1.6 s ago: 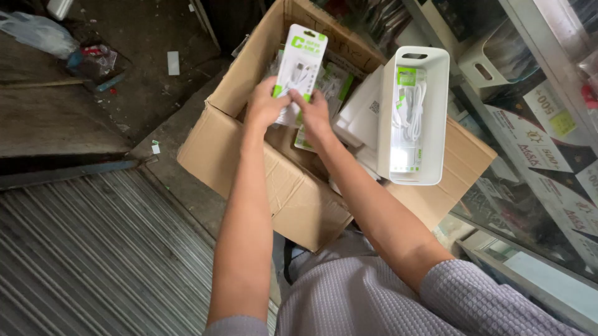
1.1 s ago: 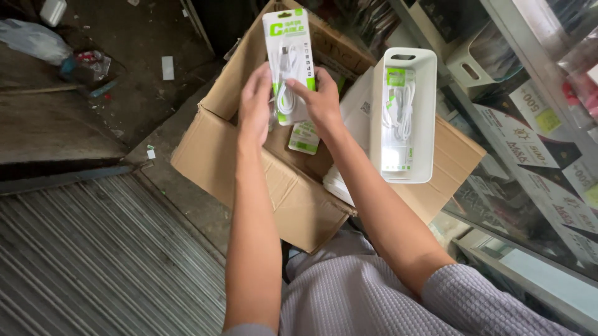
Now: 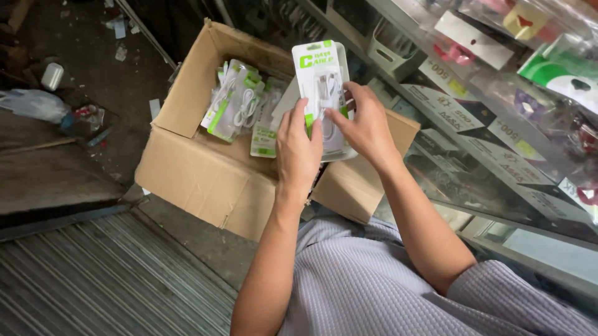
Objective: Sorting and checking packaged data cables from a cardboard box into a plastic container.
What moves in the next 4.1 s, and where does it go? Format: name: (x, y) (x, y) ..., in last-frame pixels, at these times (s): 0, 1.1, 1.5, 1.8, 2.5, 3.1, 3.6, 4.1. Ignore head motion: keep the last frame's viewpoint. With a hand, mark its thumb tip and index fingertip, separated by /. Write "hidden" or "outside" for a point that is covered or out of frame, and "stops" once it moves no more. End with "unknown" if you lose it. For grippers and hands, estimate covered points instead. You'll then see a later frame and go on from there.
white and green data cable blister pack: (323, 98) (326, 104) (321, 110) (310, 111) stops
clear cable pack with green trim: (234, 103) (234, 103) (234, 103) (234, 103) (226, 114) (226, 110) (232, 110) (235, 113)
left hand: (318, 121)/(305, 98) (321, 134)/(315, 112) (297, 127)/(285, 103) (218, 125)/(218, 119) (226, 132)/(217, 123) (218, 128)/(220, 129) (216, 123)/(218, 123) (214, 131)/(213, 124)
right hand: (328, 112)/(343, 87) (333, 126)/(337, 101) (297, 118)/(301, 96) (229, 141)/(230, 118) (235, 130)/(230, 131) (235, 129)/(233, 126) (234, 132)/(236, 134) (238, 138)/(241, 139)

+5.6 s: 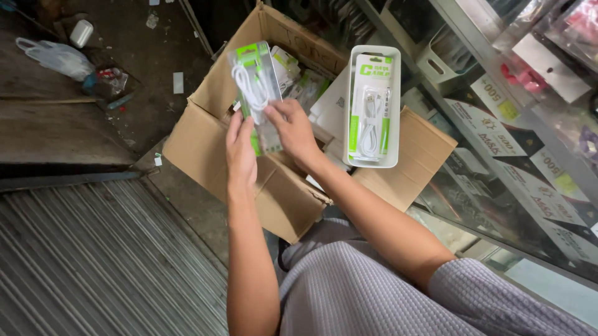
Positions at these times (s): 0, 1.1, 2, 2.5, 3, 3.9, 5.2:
clear cable pack with green trim: (257, 95) (391, 101) (405, 103) (403, 102) (380, 123) stops
white cable pouch with green stripe: (283, 71) (283, 71) (283, 71) (283, 71) (283, 71) (274, 84) (258, 94)
left hand: (249, 121)/(249, 106) (387, 120)/(371, 92) (401, 119)/(392, 97) (398, 122)/(387, 96) (281, 117)/(282, 103) (263, 107)/(251, 92) (265, 116)/(260, 100)
right hand: (267, 110)/(267, 108) (402, 115)/(411, 97) (415, 118)/(433, 94) (405, 119)/(422, 94) (289, 130)/(288, 114) (280, 115)/(285, 111) (279, 105)/(290, 90)

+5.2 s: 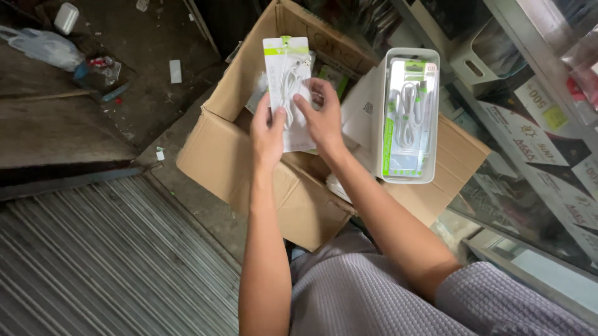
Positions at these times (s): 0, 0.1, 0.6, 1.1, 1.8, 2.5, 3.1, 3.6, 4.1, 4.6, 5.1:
white cable pouch with green stripe: (290, 93) (297, 97) (286, 124) (272, 132) (269, 140) (290, 157) stops
bunch of white and green cable packs: hidden hidden (272, 99) (272, 99) (272, 99) (277, 77) (288, 79) (300, 91) (298, 87) (305, 85) (303, 89)
left hand: (281, 109)/(276, 91) (287, 115)/(280, 92) (286, 140)/(281, 131) (274, 166)/(262, 150) (282, 171)/(279, 161) (279, 104)/(277, 94) (283, 103)/(283, 101) (280, 102)/(280, 99) (282, 106)/(271, 98) (293, 99)/(287, 91) (292, 96)/(291, 96)
right hand: (296, 98)/(307, 81) (299, 103)/(307, 83) (294, 130)/(299, 104) (279, 137)/(279, 116) (274, 147)/(276, 131) (286, 113)/(295, 107) (298, 112)/(303, 106) (299, 110)/(304, 106) (298, 108)/(298, 107) (300, 108)/(301, 102) (304, 104)/(309, 99)

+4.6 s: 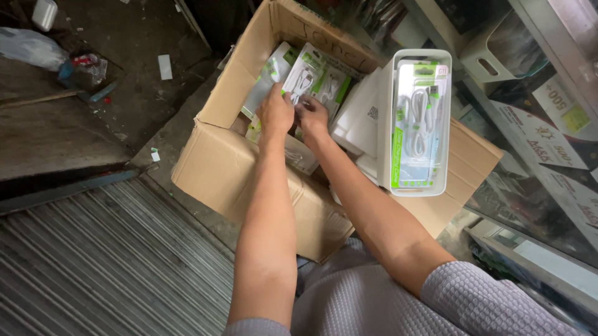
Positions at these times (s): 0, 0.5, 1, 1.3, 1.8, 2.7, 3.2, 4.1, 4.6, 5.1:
bunch of white and green cable packs: (302, 79) (300, 85) (297, 87) (300, 93) (301, 94) (291, 98) (297, 95) (293, 97) (292, 95) (296, 93)
left hand: (288, 94)/(282, 86) (288, 92)/(287, 91) (272, 103)/(271, 95) (269, 100)/(265, 95) (272, 93)/(271, 93) (265, 114)/(263, 110) (253, 116)/(248, 115) (259, 104)/(257, 105) (267, 104)/(270, 99) (268, 103)/(266, 98)

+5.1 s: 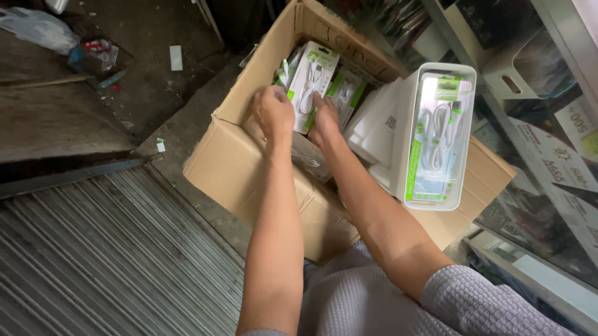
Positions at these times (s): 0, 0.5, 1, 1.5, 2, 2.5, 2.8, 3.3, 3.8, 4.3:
bunch of white and green cable packs: (310, 86) (301, 70) (287, 72) (294, 78) (291, 82) (291, 75) (292, 76) (291, 76) (291, 73) (291, 83)
white and green data cable blister pack: (347, 97) (347, 97) (347, 97) (347, 97) (347, 97) (347, 97) (347, 97) (347, 97) (347, 97) (335, 94)
left hand: (281, 95)/(278, 89) (302, 102)/(283, 75) (290, 110)/(279, 74) (283, 98)/(273, 79) (282, 98)/(278, 91) (289, 97)/(281, 76) (293, 99)/(282, 84) (287, 97)/(280, 76) (289, 98)/(281, 77) (309, 99)/(307, 98)
right hand: (316, 92)/(310, 88) (302, 88)/(299, 80) (289, 95)/(280, 91) (305, 97)/(304, 94) (299, 101)/(298, 99) (307, 91)/(307, 89) (313, 90)/(316, 90) (306, 91)/(314, 84) (307, 90)/(313, 84) (318, 94)/(314, 91)

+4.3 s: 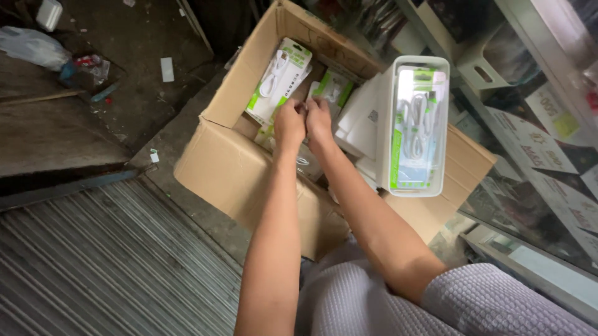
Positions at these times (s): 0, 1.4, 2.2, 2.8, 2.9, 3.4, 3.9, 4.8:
white and green data cable blister pack: (327, 99) (316, 113) (371, 189) (381, 257) (384, 279) (390, 303) (384, 280) (414, 262)
left hand: (302, 105)/(300, 104) (289, 120)/(287, 118) (355, 202)/(346, 192) (290, 183)/(286, 165) (281, 169)/(277, 156) (308, 174)/(295, 146) (303, 158)/(299, 136) (333, 167)/(312, 136)
right hand: (311, 99)/(307, 97) (301, 116)/(292, 121) (346, 136)/(315, 130) (347, 156)/(364, 99) (346, 174)/(350, 136) (358, 196)/(351, 181) (361, 235)/(366, 165) (362, 206)/(368, 170)

